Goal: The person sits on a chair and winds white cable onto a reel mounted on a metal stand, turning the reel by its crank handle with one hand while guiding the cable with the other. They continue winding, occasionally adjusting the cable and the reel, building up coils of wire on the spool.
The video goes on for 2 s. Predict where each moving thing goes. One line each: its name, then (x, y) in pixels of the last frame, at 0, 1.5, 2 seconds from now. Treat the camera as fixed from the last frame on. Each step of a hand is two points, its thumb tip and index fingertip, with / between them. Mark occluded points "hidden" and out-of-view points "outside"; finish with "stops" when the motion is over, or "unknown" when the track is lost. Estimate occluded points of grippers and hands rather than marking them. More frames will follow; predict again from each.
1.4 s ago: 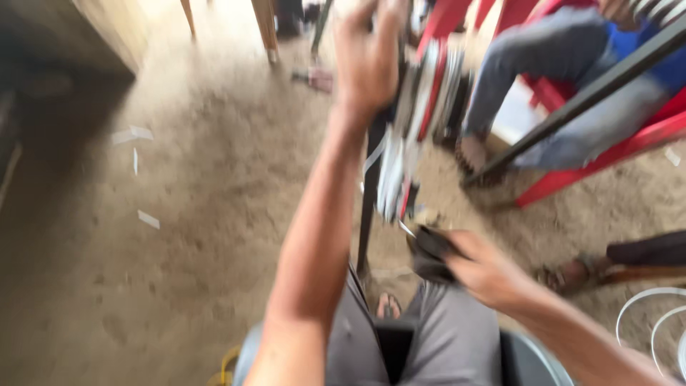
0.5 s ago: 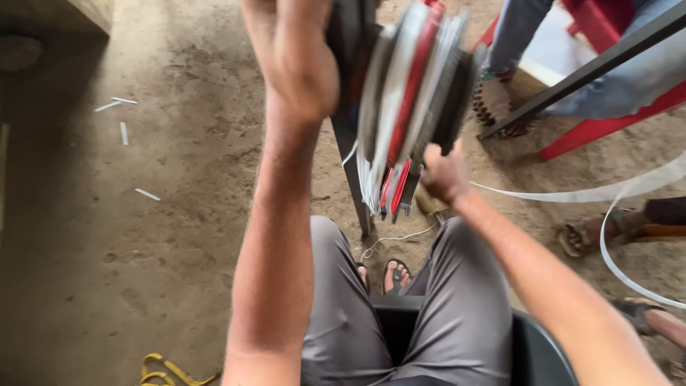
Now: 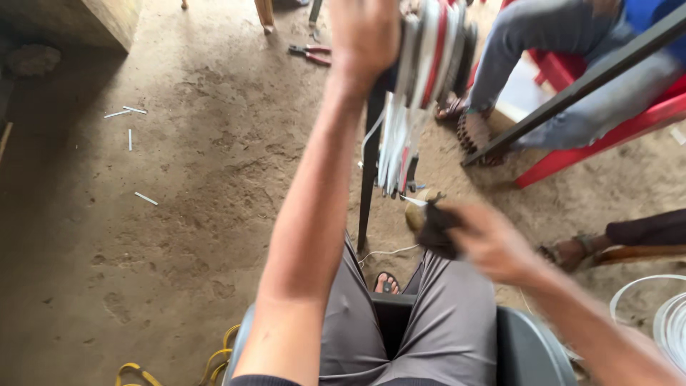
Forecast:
dark cloth: (437, 231) (402, 233) (503, 58)
white cable: (414, 200) (395, 204) (486, 71)
right hand: (456, 235)/(437, 222) (410, 225)/(409, 223) (519, 56)/(513, 38)

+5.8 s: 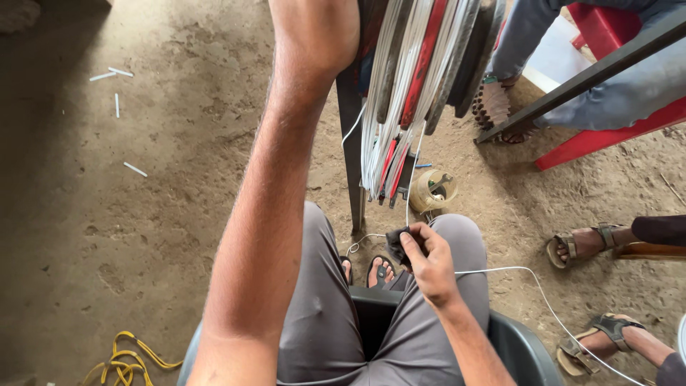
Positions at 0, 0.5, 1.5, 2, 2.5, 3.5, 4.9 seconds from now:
dark cloth: (399, 244) (400, 256) (397, 190) (593, 233) (507, 231) (425, 229) (390, 238)
white cable: (408, 204) (410, 213) (461, 192) (470, 191) (469, 130) (403, 205) (385, 212)
right hand: (404, 235)/(399, 239) (412, 245)/(396, 245) (399, 195)/(386, 190) (600, 179)/(540, 198) (439, 101)/(440, 96) (423, 217)/(417, 208) (394, 228)/(397, 229)

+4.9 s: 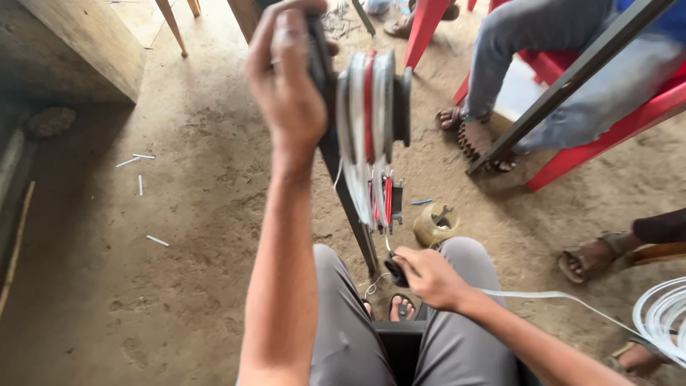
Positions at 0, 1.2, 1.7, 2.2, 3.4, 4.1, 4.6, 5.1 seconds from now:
dark cloth: (397, 269) (393, 236) (550, 98) hidden hidden (411, 213) (400, 258) (500, 74)
white cable: (388, 246) (480, 244) (471, 112) (436, 164) (438, 168) (475, 246) (395, 233) (476, 97)
right hand: (399, 259)/(402, 260) (399, 238)/(394, 233) (533, 97)/(509, 102) (409, 189)/(402, 187) (438, 139)/(432, 132) (407, 204)/(401, 199) (404, 248)/(405, 247) (522, 79)/(515, 70)

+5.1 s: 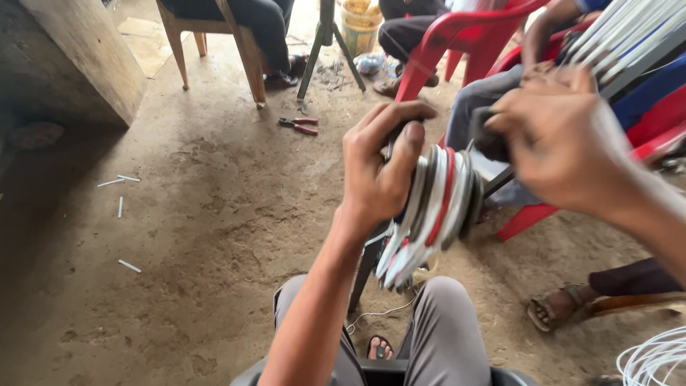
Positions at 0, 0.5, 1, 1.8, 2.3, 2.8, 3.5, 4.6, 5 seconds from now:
dark cloth: (488, 134) (391, 273) (456, 296) (390, 259) (394, 297) (471, 145) (384, 289) (392, 283) (396, 281)
white cable: (468, 150) (450, 286) (412, 271) (451, 283) (387, 269) (456, 150) (465, 312) (459, 291) (386, 260)
left hand: (406, 117)/(418, 106) (343, 91)/(373, 85) (384, 85)/(403, 81) (313, 85)/(345, 83) (354, 68)/(374, 66) (392, 124)/(410, 111) (358, 63)/(386, 63) (326, 99)/(361, 97) (355, 71)/(375, 70)
right hand: (505, 140)/(500, 132) (390, 277)/(378, 268) (465, 272)/(444, 264) (388, 255)/(377, 249) (399, 285)/(392, 276) (481, 145)/(471, 135) (392, 284)/(386, 276) (393, 275)/(384, 268) (407, 277)/(398, 267)

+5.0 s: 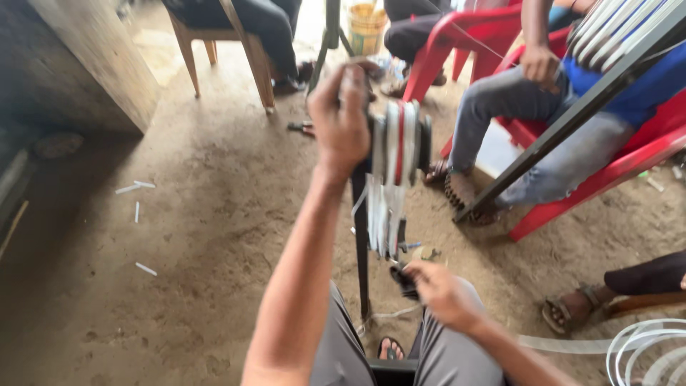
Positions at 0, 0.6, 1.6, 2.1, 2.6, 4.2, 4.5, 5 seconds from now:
dark cloth: (404, 281) hidden (453, 202) hidden hidden (407, 253) (400, 264) (396, 277)
white cable: (394, 261) (438, 173) (428, 200) (421, 217) (485, 111) (471, 279) (472, 276) (449, 270)
left hand: (356, 71)/(377, 70) (372, 129)/(387, 113) (370, 111)/(389, 99) (353, 162)/(376, 145) (409, 129)/(422, 115) unknown
right hand: (415, 277)/(406, 267) (435, 175)/(433, 167) (518, 223)/(485, 202) (416, 193)/(417, 186) (515, 28)/(516, 15) (395, 251)/(390, 245) (395, 253)/(391, 250) (400, 265)/(399, 262)

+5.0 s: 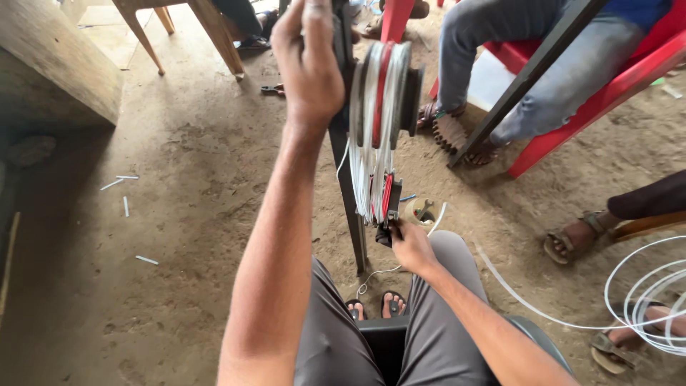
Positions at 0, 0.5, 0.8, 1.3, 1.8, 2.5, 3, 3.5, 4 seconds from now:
dark cloth: (386, 234) (391, 249) (523, 147) (413, 220) (374, 246) (401, 89) (385, 220) (460, 217) (400, 94)
white cable: (439, 219) (381, 222) (426, 170) (405, 154) (370, 214) (393, 91) (442, 222) (398, 216) (393, 99)
left hand: (308, 1)/(320, 35) (313, 1)/(333, 10) (322, 29)/(343, 18) (265, 73)/(292, 54) (228, 21)/(264, 31) (268, 79)/(294, 62) (207, 44)/(257, 28) (299, 36)/(320, 24) (314, 89)/(327, 69)
right hand: (388, 222)/(388, 218) (399, 241)/(396, 239) (541, 119)/(496, 107) (382, 170)/(375, 146) (385, 244)/(386, 245) (394, 75)/(400, 71) (375, 217)/(373, 213) (465, 207)/(438, 209) (397, 89)/(399, 79)

